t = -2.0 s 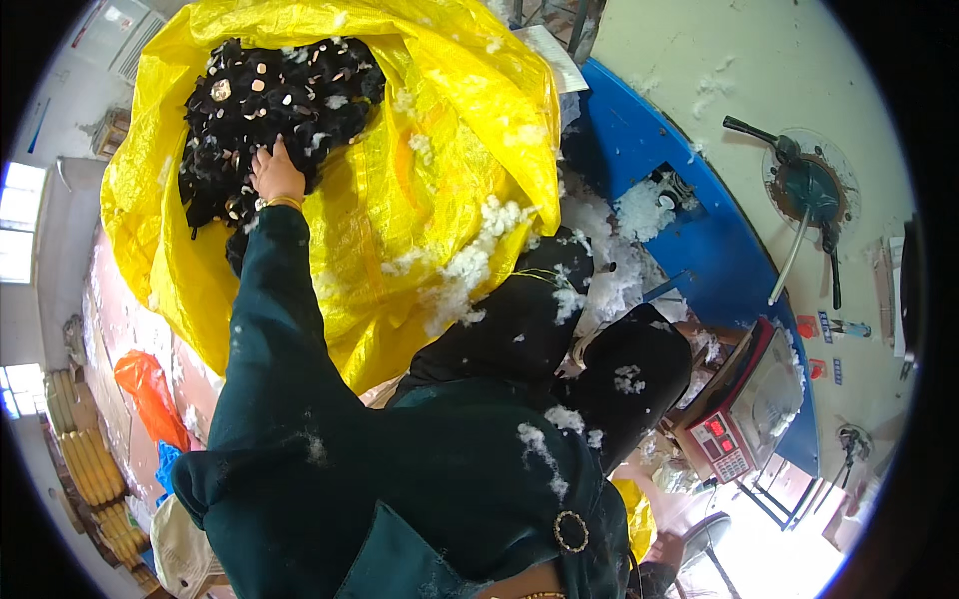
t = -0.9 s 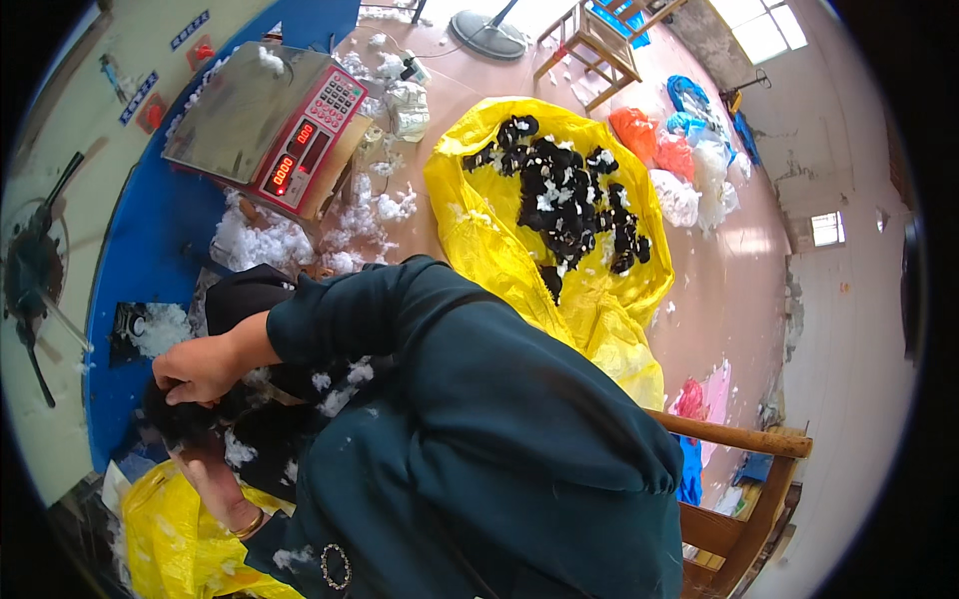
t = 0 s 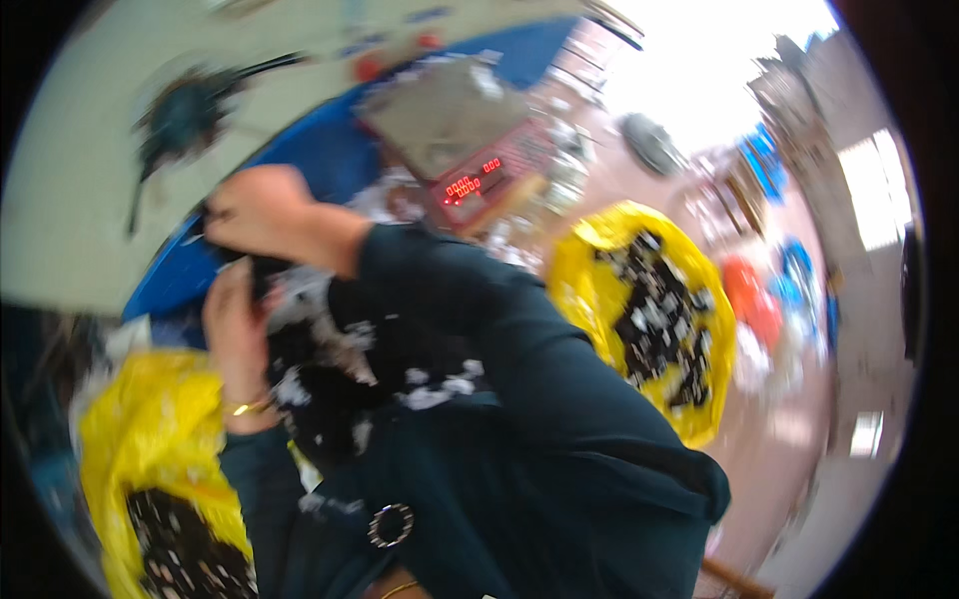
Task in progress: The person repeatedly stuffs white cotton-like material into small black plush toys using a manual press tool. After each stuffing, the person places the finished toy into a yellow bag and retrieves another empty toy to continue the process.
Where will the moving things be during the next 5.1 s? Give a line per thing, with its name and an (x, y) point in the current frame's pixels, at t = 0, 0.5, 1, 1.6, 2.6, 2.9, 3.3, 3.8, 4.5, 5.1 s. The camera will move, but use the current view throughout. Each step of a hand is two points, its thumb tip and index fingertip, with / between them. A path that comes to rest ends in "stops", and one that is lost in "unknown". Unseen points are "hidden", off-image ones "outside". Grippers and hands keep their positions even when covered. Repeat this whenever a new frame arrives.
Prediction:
small black plush toy: (247, 258) (230, 192) (215, 189) (214, 202) (232, 200) (246, 227) (243, 227) (293, 214) (279, 204) (251, 239)
left hand: (237, 268)/(248, 269) (265, 225)/(242, 231) (212, 219)/(223, 217) (225, 197)/(226, 199) (255, 228)/(240, 222) (259, 239)/(243, 223) (210, 246)/(216, 240) (252, 228)/(258, 216) (248, 205)/(246, 211) (233, 238)/(234, 228)
right hand: (219, 232)/(232, 223) (208, 166)/(226, 159) (194, 150)/(211, 148) (201, 165)/(220, 162) (222, 178)/(240, 174) (223, 191)/(245, 188) (232, 191)/(254, 188) (263, 207)/(255, 181) (264, 201)/(247, 176) (247, 249)/(239, 160)

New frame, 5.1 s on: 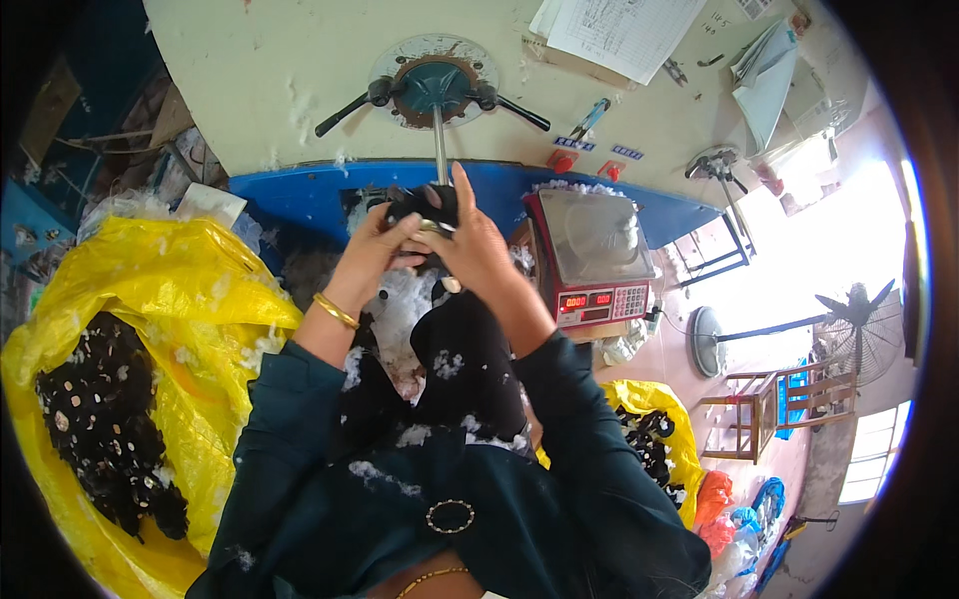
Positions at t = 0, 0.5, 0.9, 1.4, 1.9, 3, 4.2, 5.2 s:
small black plush toy: (426, 228) (433, 240) (594, 257) (594, 252) (583, 303) hidden hidden hidden
small black plush toy: hidden hidden hidden hidden hidden (330, 327) (426, 282) (424, 184)
left hand: (416, 216)/(413, 208) (418, 231)/(409, 232) (371, 291)/(380, 295) (281, 332)/(291, 329) (203, 377)/(201, 376) (289, 365)/(282, 337) (391, 246)/(424, 249) (402, 189)/(411, 208)
right hand: (418, 233)/(461, 164) (425, 249)/(462, 180) (603, 237)/(604, 251) (612, 227)/(611, 239) (583, 308)/(592, 284) (350, 324)/(342, 301) (429, 286)/(454, 284) (427, 139)/(444, 149)

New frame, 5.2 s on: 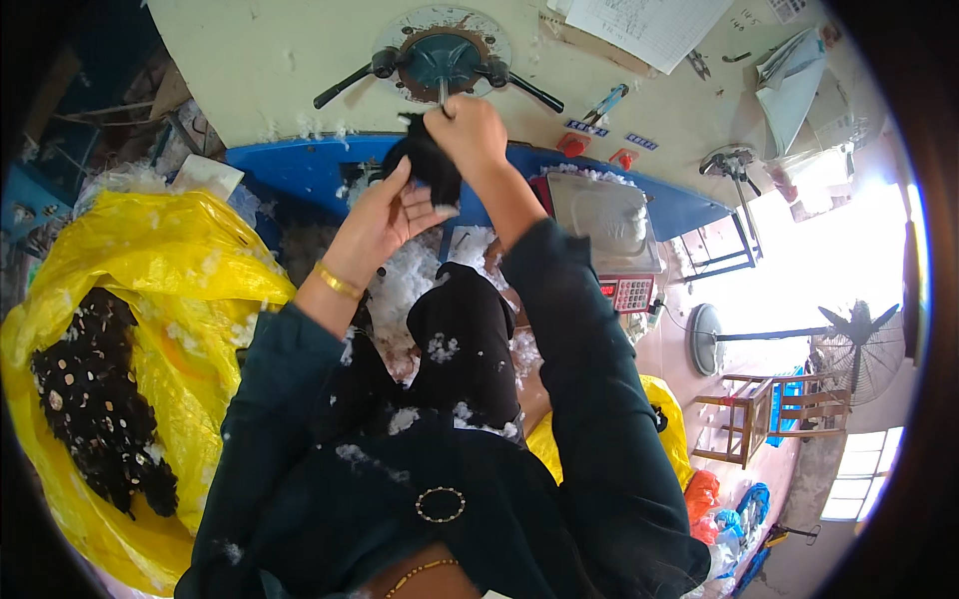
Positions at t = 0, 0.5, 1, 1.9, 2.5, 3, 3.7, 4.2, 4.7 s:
small black plush toy: (426, 162) (410, 190) (423, 195) (430, 170) (433, 205) (456, 219) (468, 213) (417, 205) (437, 234)
left hand: (402, 166)/(411, 186) (447, 217)/(423, 209) (400, 191)/(419, 193) (436, 208)/(425, 191) (395, 188)/(402, 180) (431, 206)/(422, 205) (452, 199)/(434, 187) (402, 187)/(399, 183) (413, 212)/(417, 212)
right hand: (431, 114)/(449, 126) (432, 142)/(450, 154) (434, 146)/(453, 157) (440, 147)/(460, 159) (443, 164)/(466, 181) (442, 214)/(459, 168) (459, 209)/(453, 151) (403, 211)/(456, 142) (424, 231)/(452, 167)

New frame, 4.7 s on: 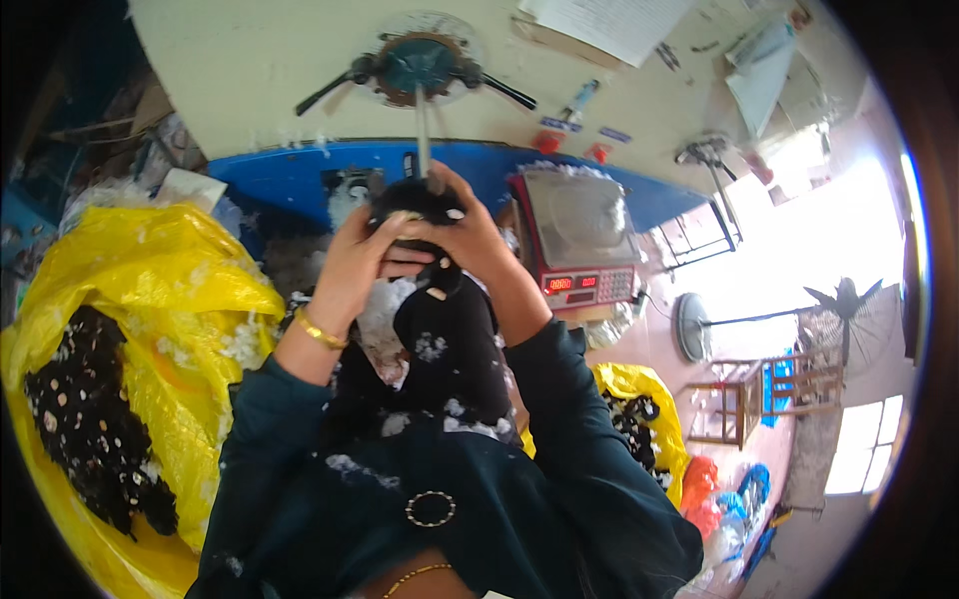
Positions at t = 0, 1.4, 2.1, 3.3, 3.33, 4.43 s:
small black plush toy: (420, 232) (453, 297) (440, 169) hidden hidden hidden
small black plush toy: hidden hidden hidden (336, 337) (332, 331) (385, 291)
left hand: (396, 211)/(399, 211) (354, 342)/(352, 325) (407, 321)/(400, 290) (312, 340)/(289, 306) (328, 336)/(307, 302) (348, 250)/(384, 233)
right hand: (407, 229)/(432, 166) (450, 294)/(436, 259) (448, 138)/(438, 130) (349, 341)/(338, 295) (334, 347)/(328, 304) (392, 309)/(419, 295)

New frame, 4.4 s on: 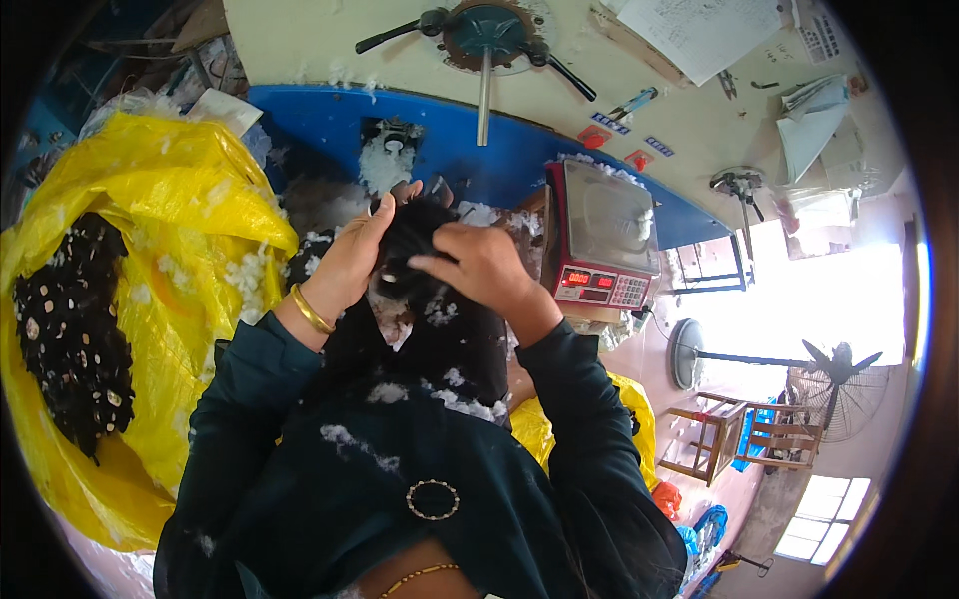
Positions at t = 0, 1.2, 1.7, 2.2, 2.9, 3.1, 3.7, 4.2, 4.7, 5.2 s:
small black plush toy: (415, 243) (462, 111) (449, 126) (456, 158) (462, 145) (460, 163) (458, 147) (486, 190) (483, 169) (482, 177)
left hand: (389, 191)/(426, 185) (453, 111)/(456, 131) (469, 140)/(469, 139) (422, 135)/(458, 145) (475, 185)/(462, 177) (475, 185)/(466, 167) (457, 155)/(460, 142) (452, 150)/(461, 158) (480, 169)/(478, 162) (479, 161)/(464, 150)
right hand: (418, 262)/(448, 254) (477, 59)/(488, 72) (473, 92)/(485, 105) (476, 113)/(494, 131) (478, 120)/(495, 136) (476, 120)/(491, 137) (475, 115)/(491, 132) (492, 140)/(505, 160) (476, 183)/(497, 123) (475, 179)/(492, 116)

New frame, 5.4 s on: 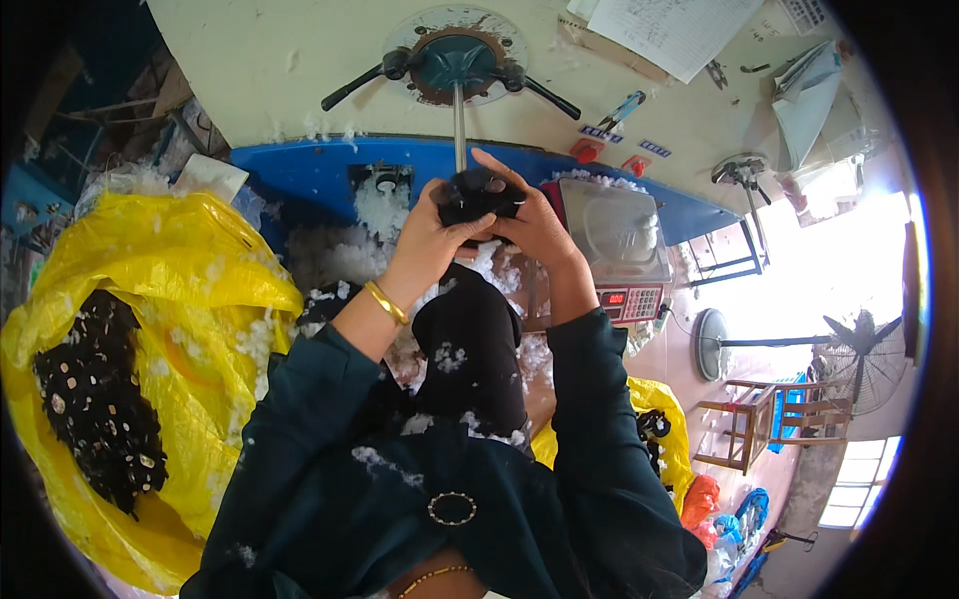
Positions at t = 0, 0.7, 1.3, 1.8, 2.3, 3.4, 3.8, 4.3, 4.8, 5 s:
small black plush toy: (477, 207) (437, 203) (599, 244) (604, 245) (528, 285) hidden hidden hidden hidden hidden
small black plush toy: hidden hidden hidden hidden hidden (182, 397) (335, 367) (414, 323) (433, 289) (455, 207)
left hand: (488, 216)/(463, 190) (403, 189)/(415, 194) (334, 266)/(348, 270) (328, 294)/(339, 296) (333, 314)/(342, 314) (173, 405)/(173, 405) (327, 355)/(327, 348) (359, 292)/(354, 251) (400, 239)/(435, 243) (440, 209)/(453, 220)
right hand: (473, 228)/(478, 157) (422, 214)/(479, 150) (602, 229)/(620, 236) (668, 240)/(665, 258) (516, 302)/(518, 269) (559, 306)/(555, 288) (354, 353)/(342, 340) (427, 275)/(420, 278) (430, 290)/(464, 290) (451, 173)/(475, 184)

